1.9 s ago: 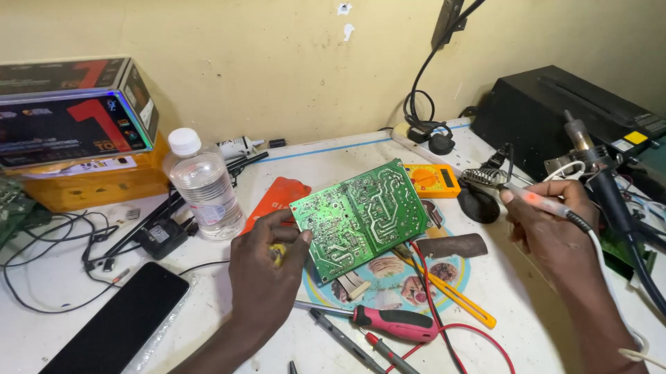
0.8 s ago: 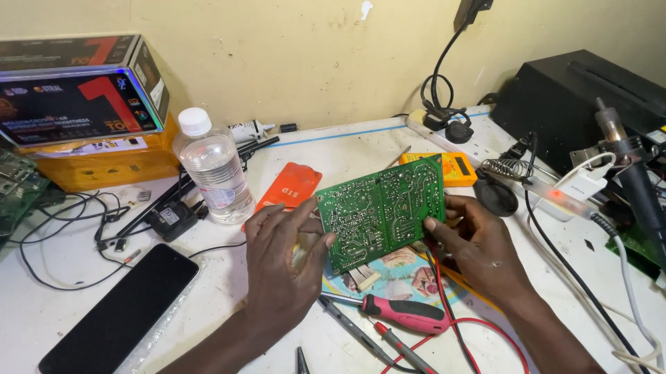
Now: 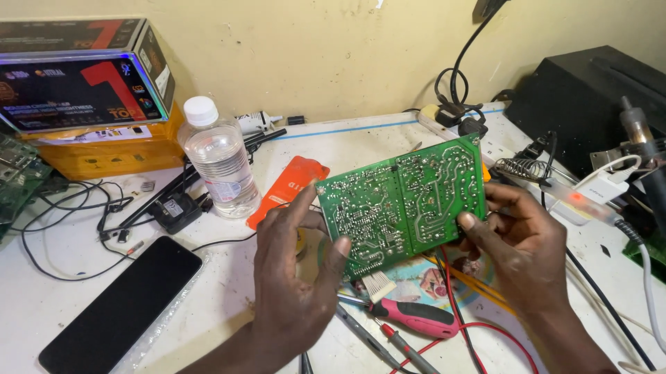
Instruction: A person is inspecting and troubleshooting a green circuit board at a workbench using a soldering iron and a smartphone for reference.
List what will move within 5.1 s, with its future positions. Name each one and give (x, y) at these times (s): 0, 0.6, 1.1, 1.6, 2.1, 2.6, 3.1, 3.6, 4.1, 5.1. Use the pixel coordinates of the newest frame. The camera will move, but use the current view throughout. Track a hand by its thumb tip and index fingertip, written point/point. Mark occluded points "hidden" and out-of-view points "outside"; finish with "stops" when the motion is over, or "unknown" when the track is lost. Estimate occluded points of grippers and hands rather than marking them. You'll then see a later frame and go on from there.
green circuit board: (402, 206) (429, 218) (430, 213) (420, 208) (394, 206) (390, 209) (385, 207) (403, 199) (403, 198) (412, 193)
left hand: (343, 243)/(311, 187) (396, 307)/(321, 195) (395, 302)/(324, 194) (380, 273)/(321, 191) (351, 258)/(314, 185) (346, 257)/(328, 194) (341, 251)/(321, 191) (364, 225)/(332, 192) (369, 192)/(335, 178) (387, 227)/(353, 170)
right hand: (462, 220)/(474, 191) (499, 217)/(507, 179) (500, 219)/(516, 179) (487, 221)/(511, 188) (451, 224)/(471, 199) (444, 224)/(459, 203) (436, 237)/(449, 203) (460, 224)/(477, 179) (452, 225)/(468, 184) (467, 221)/(481, 180)

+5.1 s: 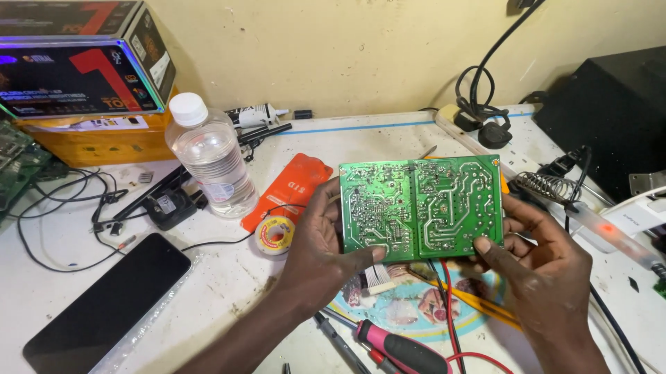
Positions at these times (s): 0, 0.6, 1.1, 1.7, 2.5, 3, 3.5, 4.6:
left hand: (387, 250)/(356, 179) (369, 255)/(358, 184) (366, 249)/(355, 185) (375, 241)/(359, 188) (371, 243)/(359, 190) (374, 240)/(358, 192) (373, 239)/(357, 196) (370, 236)/(357, 194)

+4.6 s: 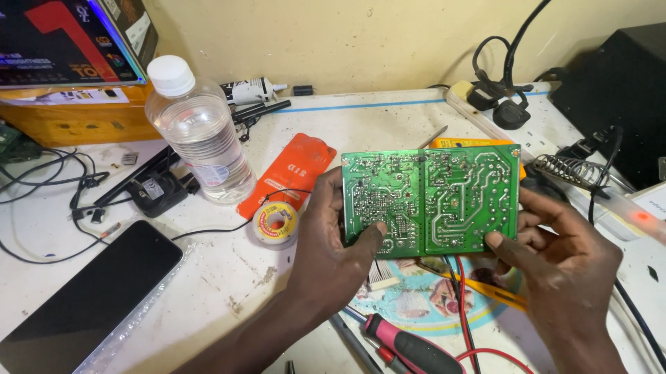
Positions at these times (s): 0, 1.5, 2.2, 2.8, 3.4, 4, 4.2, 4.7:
left hand: (382, 223)/(367, 176) (135, 314)/(119, 216) (141, 314)/(107, 206) (138, 313)/(108, 207) (130, 312)/(112, 209) (130, 314)/(114, 211) (131, 313)/(113, 211) (124, 317)/(118, 212)
right hand: (491, 239)/(518, 190) (493, 237)/(504, 197) stops

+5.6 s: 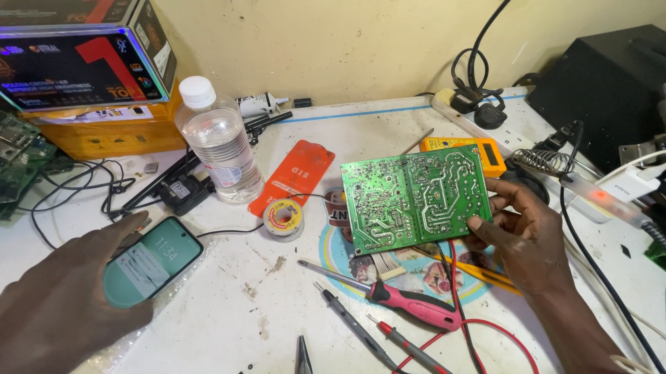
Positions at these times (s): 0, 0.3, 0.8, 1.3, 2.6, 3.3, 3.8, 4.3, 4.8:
soldering iron with translucent handle: (589, 190) (589, 190) (589, 190) (589, 190) (589, 190) (589, 190) (589, 190) (605, 193) (610, 240)
solder wire spool with yellow label: (283, 219) (283, 219) (283, 219) (283, 219) (283, 219) (283, 219) (283, 219) (282, 221) (266, 220)
left hand: (154, 302)/(143, 210) (156, 300)/(142, 210) (153, 301)/(146, 211) (152, 302)/(147, 214) (162, 289)/(143, 207) (170, 268)/(122, 184) (274, 253)/(270, 203) (297, 236)/(297, 197) (284, 239)/(274, 187)
right hand: (474, 220)/(482, 184) (474, 220)/(481, 183) (474, 220)/(483, 183) (473, 220)/(481, 183) (473, 220)/(480, 183) (480, 214)/(485, 183) (555, 232)/(537, 226) (610, 218)/(619, 178) (651, 315)/(640, 252)

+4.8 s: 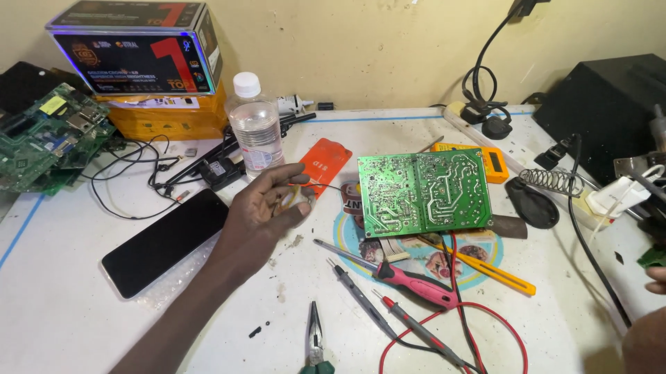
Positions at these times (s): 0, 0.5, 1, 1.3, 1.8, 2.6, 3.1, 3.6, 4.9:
green circuit board: (425, 193) (425, 193) (424, 194) (416, 193) (416, 192) (416, 194) (418, 193) (433, 181) (429, 181)
soldering iron with translucent handle: (591, 231) (592, 277) (614, 267) (608, 271) (601, 279) (646, 267) (630, 274) (622, 198) (501, 202)
solder wire spool with yellow label: (292, 197) (303, 220) (303, 220) (303, 220) (303, 220) (303, 220) (303, 220) (303, 220) (430, 216)
pink and black screwdriver: (393, 276) (393, 276) (390, 271) (376, 293) (368, 299) (370, 300) (371, 301) (403, 276) (403, 276)
left hand: (309, 209)/(302, 168) (394, 273)/(398, 241) (497, 276)/(506, 241) (515, 274)/(496, 227) (519, 275)/(501, 230) (516, 276)/(497, 234) (512, 275)/(489, 240) (457, 189)/(463, 171) (465, 225)/(444, 190)
right hand: (644, 324)/(635, 263) (606, 267)/(616, 268) (594, 241)/(609, 254) (586, 250)/(594, 251) (572, 274)/(570, 274) (624, 255)/(626, 258) (616, 249)/(624, 257) (609, 183)/(612, 184) (476, 223)/(484, 185)

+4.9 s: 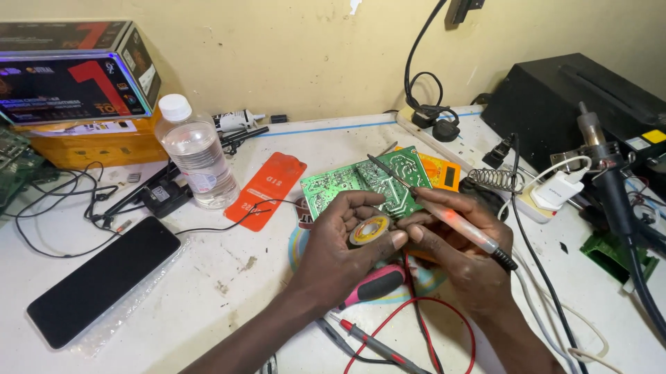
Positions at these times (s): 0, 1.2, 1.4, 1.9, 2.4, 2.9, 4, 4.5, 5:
soldering iron with translucent handle: (437, 210) (421, 216) (422, 219) (472, 197) (437, 216) (411, 228) (405, 226) (405, 226) (410, 223)
solder wire spool with yellow label: (368, 231) (348, 245) (343, 246) (283, 209) (281, 209) (288, 212) (283, 212) stops
left hand: (401, 237)/(383, 202) (381, 256)/(375, 239) (375, 257)/(369, 241) (320, 201)/(303, 198) (314, 202)/(299, 195) (319, 207)/(305, 200) (316, 207)/(301, 199) stops
right hand: (413, 233)/(420, 194) (404, 248)/(413, 201) (404, 249)/(411, 204) (474, 198)/(455, 172) (446, 210)/(424, 196) (400, 228)/(398, 209) (399, 227)/(397, 212) (398, 229)/(396, 213) (409, 223)/(403, 210)

